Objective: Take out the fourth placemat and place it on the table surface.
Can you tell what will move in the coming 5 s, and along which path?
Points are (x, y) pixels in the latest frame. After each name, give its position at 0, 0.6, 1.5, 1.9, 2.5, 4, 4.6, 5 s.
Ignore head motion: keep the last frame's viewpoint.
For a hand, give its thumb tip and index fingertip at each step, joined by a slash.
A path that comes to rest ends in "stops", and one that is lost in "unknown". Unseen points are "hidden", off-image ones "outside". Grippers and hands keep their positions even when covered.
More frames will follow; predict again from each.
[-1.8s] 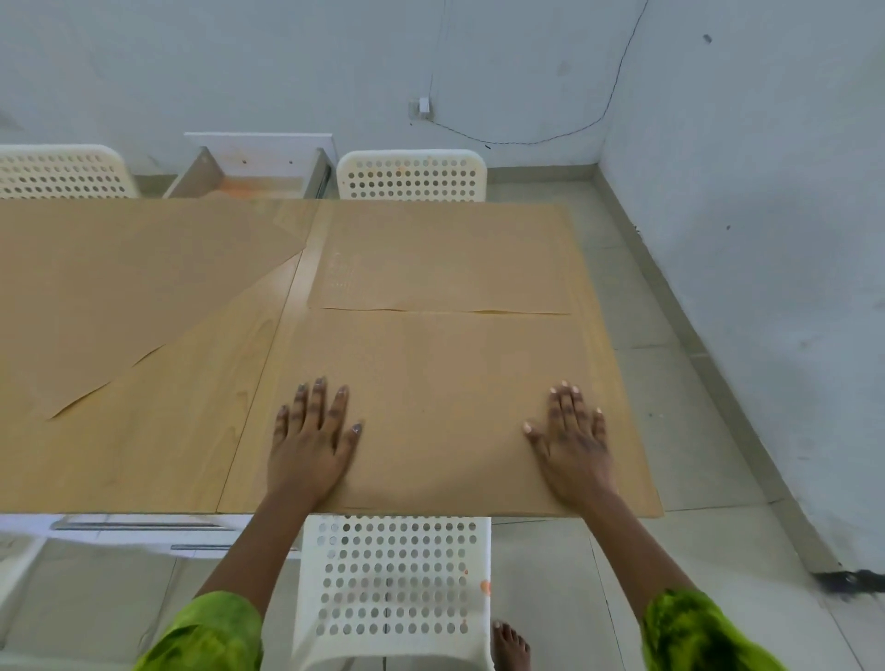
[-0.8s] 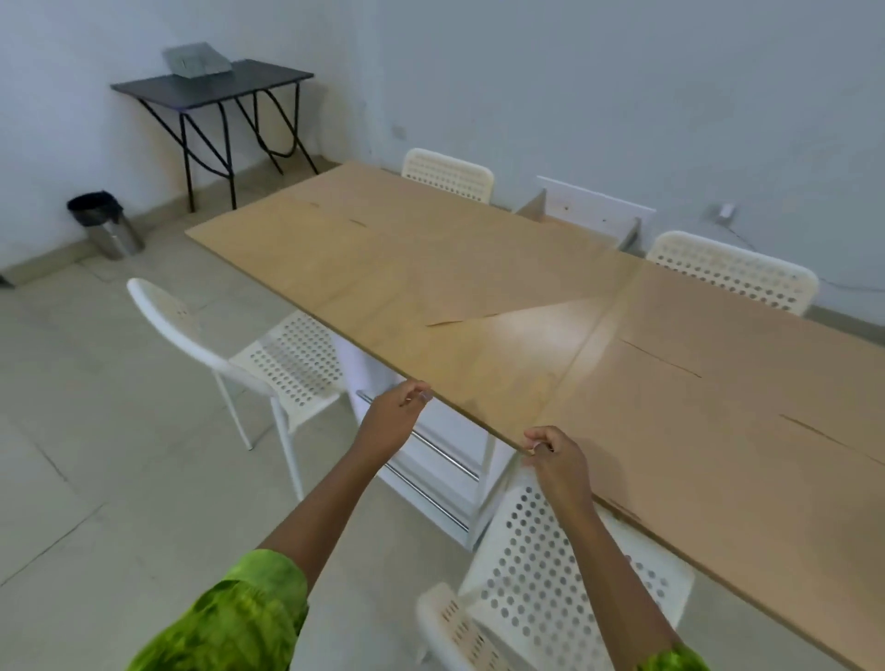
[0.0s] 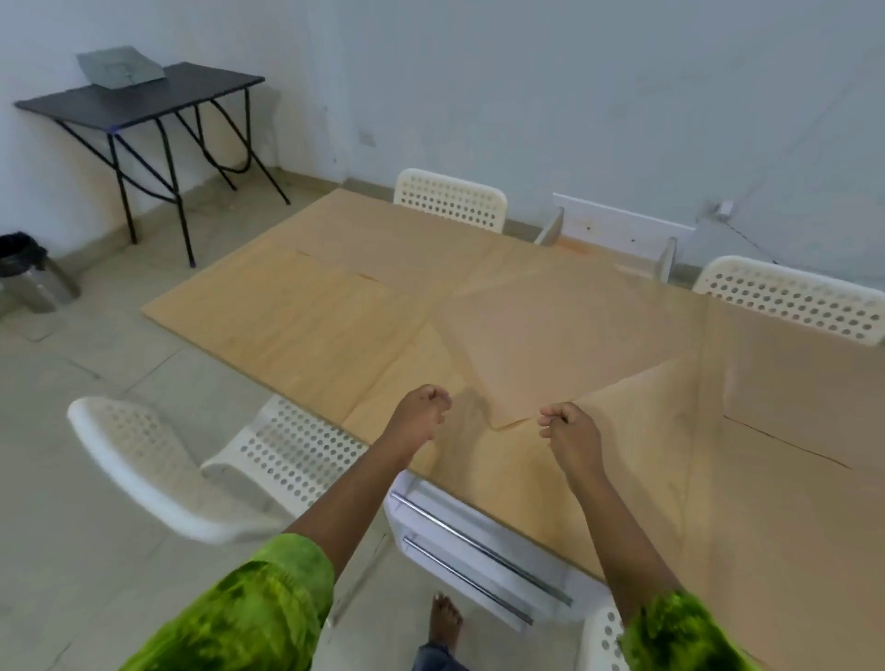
tan rectangular placemat: (553, 332) (555, 329) (467, 315) (329, 332) (280, 335) (283, 311) stops
left hand: (449, 397)/(454, 401) (498, 330)/(496, 336) (357, 290)/(367, 277) (217, 280)/(227, 267) (182, 295)/(174, 278) (205, 279)/(210, 272) stops
right hand: (555, 421)/(538, 412) (567, 371)/(554, 372) (589, 329)/(597, 335) (445, 341)/(446, 335) (363, 353)/(376, 344) (348, 349)/(360, 340) (356, 344)/(365, 340) (355, 346)/(369, 342)

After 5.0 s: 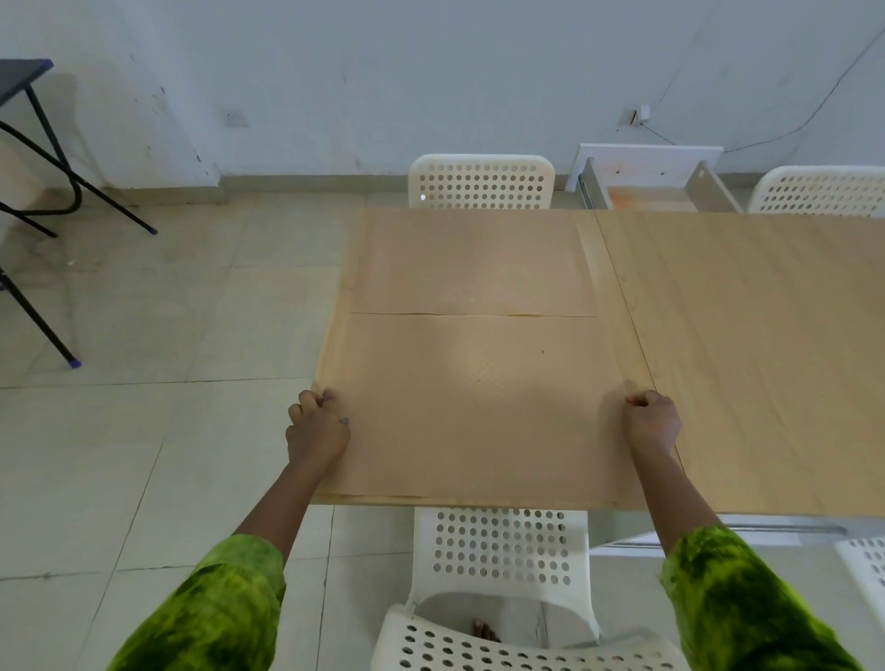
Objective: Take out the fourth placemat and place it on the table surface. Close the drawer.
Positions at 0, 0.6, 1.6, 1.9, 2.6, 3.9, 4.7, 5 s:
left hand: (343, 415)/(328, 395) (471, 357)/(458, 328) (456, 420)/(440, 402) (427, 424)/(406, 396) (375, 417)/(353, 387) (178, 288)/(183, 303) (260, 125)/(274, 137) (314, 100)/(326, 107)
right hand: (642, 415)/(633, 400) (477, 353)/(479, 326) (477, 433)/(492, 411) (513, 436)/(536, 396) (577, 432)/(603, 398) (306, 321)/(291, 311) (332, 173)/(321, 159) (373, 142)/(365, 129)

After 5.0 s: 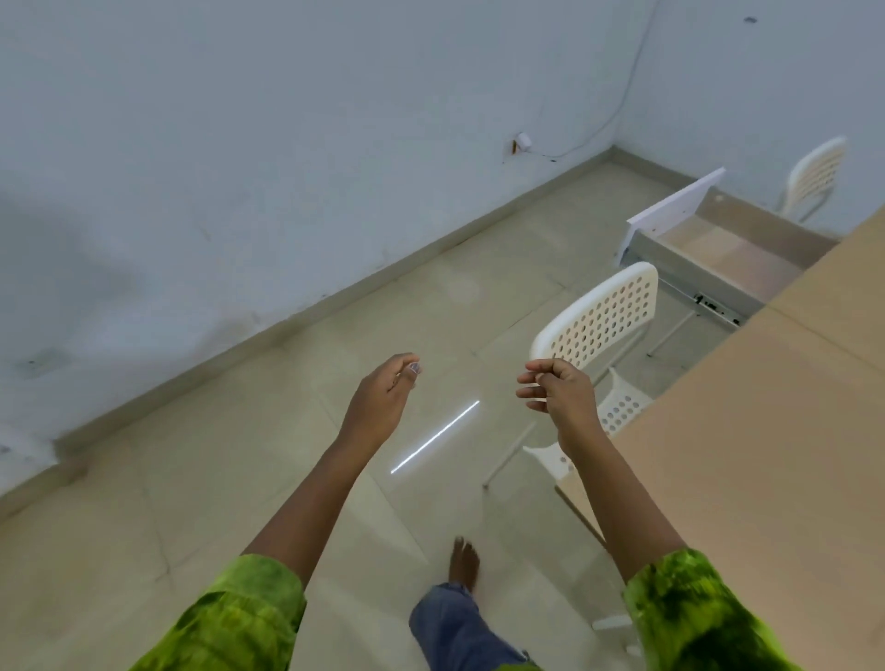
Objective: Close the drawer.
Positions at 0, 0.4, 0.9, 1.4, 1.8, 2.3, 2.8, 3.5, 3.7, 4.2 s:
white drawer with metal handle: (726, 249) (726, 249) (726, 249) (726, 249) (726, 249) (713, 241) (719, 253) (769, 297) (776, 307) (786, 315)
left hand: (411, 365)/(423, 360) (451, 222)/(462, 225) (500, 143)/(508, 150) (585, 130)/(591, 139) (656, 147)/(656, 158) (699, 145)/(689, 172) (725, 159)/(709, 187) (816, 192)/(788, 222) (846, 201)/(813, 232) (876, 213)/(842, 245)
right hand: (546, 381)/(527, 370) (557, 260)/(543, 249) (570, 191)/(562, 176) (630, 177)/(629, 168) (671, 192)/(670, 183) (658, 193)/(644, 207) (666, 201)/(667, 200) (747, 240)/(733, 261) (772, 251)/(760, 273) (801, 267)/(800, 276)

